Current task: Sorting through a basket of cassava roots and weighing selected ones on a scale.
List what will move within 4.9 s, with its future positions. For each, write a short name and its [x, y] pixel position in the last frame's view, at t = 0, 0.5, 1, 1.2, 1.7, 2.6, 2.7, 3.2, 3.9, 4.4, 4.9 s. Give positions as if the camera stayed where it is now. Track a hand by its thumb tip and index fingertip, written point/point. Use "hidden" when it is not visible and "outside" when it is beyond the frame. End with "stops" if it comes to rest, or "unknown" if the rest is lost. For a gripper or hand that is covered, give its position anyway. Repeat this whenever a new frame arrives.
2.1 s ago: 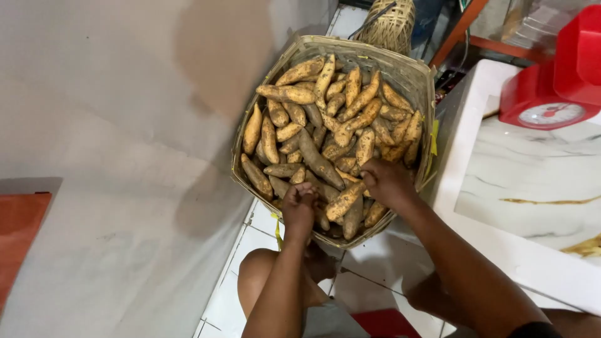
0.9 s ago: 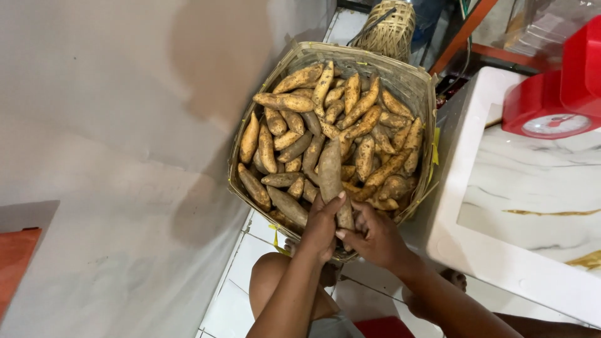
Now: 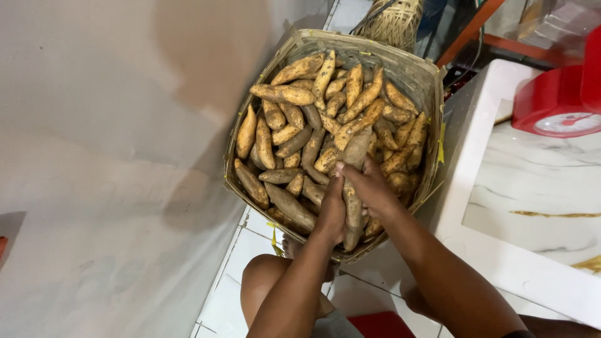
large gray-brown cassava root: [353, 186] [360, 187] [357, 183] [357, 181] [361, 179] [358, 182] [358, 181] [363, 184] [361, 184] [366, 175] [369, 174]
left hand: [336, 169]/[349, 173] [348, 171]/[356, 173] [347, 171]/[348, 172] [350, 168]/[341, 167] [355, 173]/[353, 165] [340, 171]/[366, 190] [342, 172]/[365, 192] [348, 173]/[373, 193] [351, 178]/[361, 175] [366, 184]/[364, 176] [383, 199]/[359, 174]
right hand: [339, 163]/[346, 158] [350, 146]/[351, 154] [349, 148]/[350, 156] [371, 121]/[373, 139] [340, 165]/[347, 158] [373, 140]/[365, 160] [347, 167]/[357, 166] [363, 149]/[364, 160] [385, 131]/[355, 145] [390, 127]/[354, 152] [373, 139]/[361, 149]

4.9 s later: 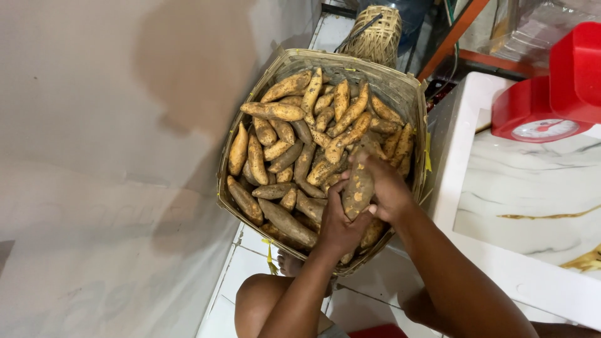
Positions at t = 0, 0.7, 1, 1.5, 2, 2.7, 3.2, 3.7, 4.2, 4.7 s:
left hand: [374, 209]/[349, 186] [372, 211]/[349, 187] [373, 210]/[352, 194] [369, 203]/[354, 196] [362, 197]/[358, 198] [354, 195]/[356, 195] [347, 193]/[353, 194] [341, 189]/[354, 193] stops
right hand: [360, 151]/[350, 162] [356, 153]/[350, 160] [342, 175]/[351, 159] [352, 166]/[355, 162] [360, 145]/[349, 159] [356, 155]/[352, 156] [365, 152]/[359, 157] [367, 155]/[355, 167] [348, 168]/[349, 163] [339, 183]/[347, 172]

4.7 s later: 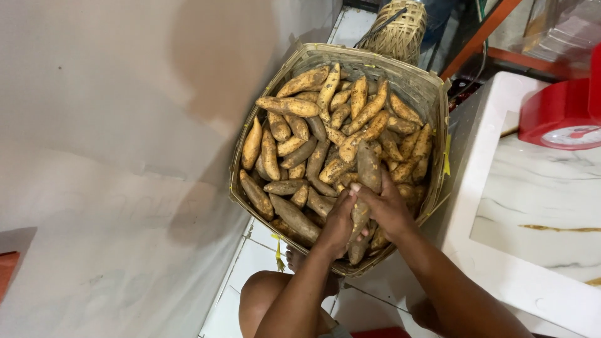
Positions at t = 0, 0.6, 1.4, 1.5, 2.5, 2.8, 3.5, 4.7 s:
right hand: [353, 183]/[361, 172] [362, 171]/[364, 173] [355, 181]/[360, 170] [361, 177]/[365, 173] [362, 172]/[359, 178] [354, 177]/[359, 170] [355, 162]/[353, 171] [353, 187]/[359, 166]

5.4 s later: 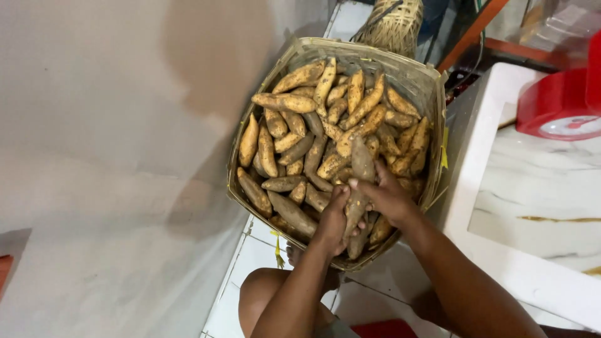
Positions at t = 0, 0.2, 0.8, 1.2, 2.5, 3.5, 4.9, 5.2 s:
left hand: [348, 188]/[356, 190] [350, 188]/[358, 193] [346, 187]/[365, 198] [347, 187]/[368, 205] [375, 200]/[363, 190] [372, 194]/[372, 202] [366, 191]/[374, 190] [360, 187]/[371, 189]
right hand: [356, 181]/[364, 163] [372, 154]/[359, 166] [364, 160]/[354, 161] [373, 151]/[362, 168] [371, 152]/[362, 163] [368, 164]/[351, 172] [360, 169]/[363, 165] [373, 154]/[363, 156]

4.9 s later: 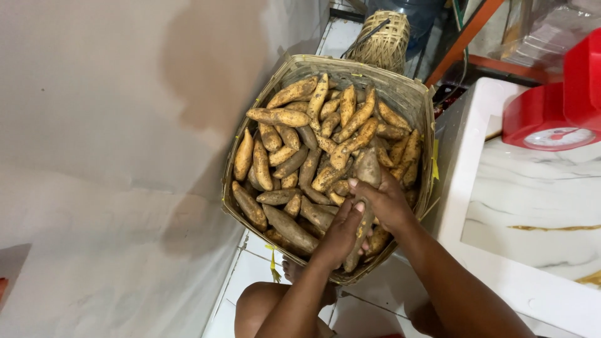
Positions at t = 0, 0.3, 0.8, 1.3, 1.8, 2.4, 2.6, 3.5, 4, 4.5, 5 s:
large gray-brown cassava root: [363, 207] [361, 208] [359, 207] [366, 209] [366, 207] [363, 203] [368, 206] [353, 207] [349, 221] [351, 219] [349, 213]
left hand: [360, 203]/[368, 202] [353, 199]/[364, 202] [353, 200]/[366, 202] [366, 204]/[372, 201] [361, 201]/[366, 198] [349, 198]/[362, 199] [365, 202]/[372, 205] [344, 194]/[319, 179] [349, 194]/[316, 185] [367, 201]/[328, 184] [365, 202]/[339, 187]
right hand: [353, 181]/[356, 177] [366, 167]/[355, 169] [356, 154]/[349, 162] [381, 158]/[363, 169] [366, 168]/[364, 166] [352, 190]/[358, 171] [364, 175]/[363, 175] [361, 225]/[380, 200] [354, 234]/[348, 213] [352, 237]/[354, 211] [347, 242]/[365, 205]

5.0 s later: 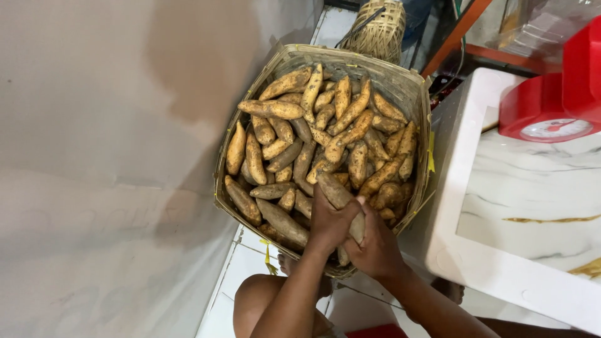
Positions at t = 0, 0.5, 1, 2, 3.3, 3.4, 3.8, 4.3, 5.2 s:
large gray-brown cassava root: [346, 207] [343, 207] [355, 200] [359, 191] [356, 194] [361, 190] [358, 188] [358, 191] [361, 183]
left hand: [362, 197]/[335, 181] [361, 197]/[313, 184] [345, 180]/[345, 169] [350, 196]/[360, 183] [336, 195]/[363, 206] [350, 195]/[367, 203] [362, 202]/[358, 196] [375, 222]/[359, 203] [368, 223]/[352, 197]
right hand: [343, 236]/[362, 199] [344, 244]/[355, 205] [348, 211]/[351, 207] [350, 191]/[350, 157] [345, 189]/[345, 182] [347, 180]/[347, 188] [351, 176]/[355, 175] [349, 154]/[344, 170] [342, 172]/[351, 179]

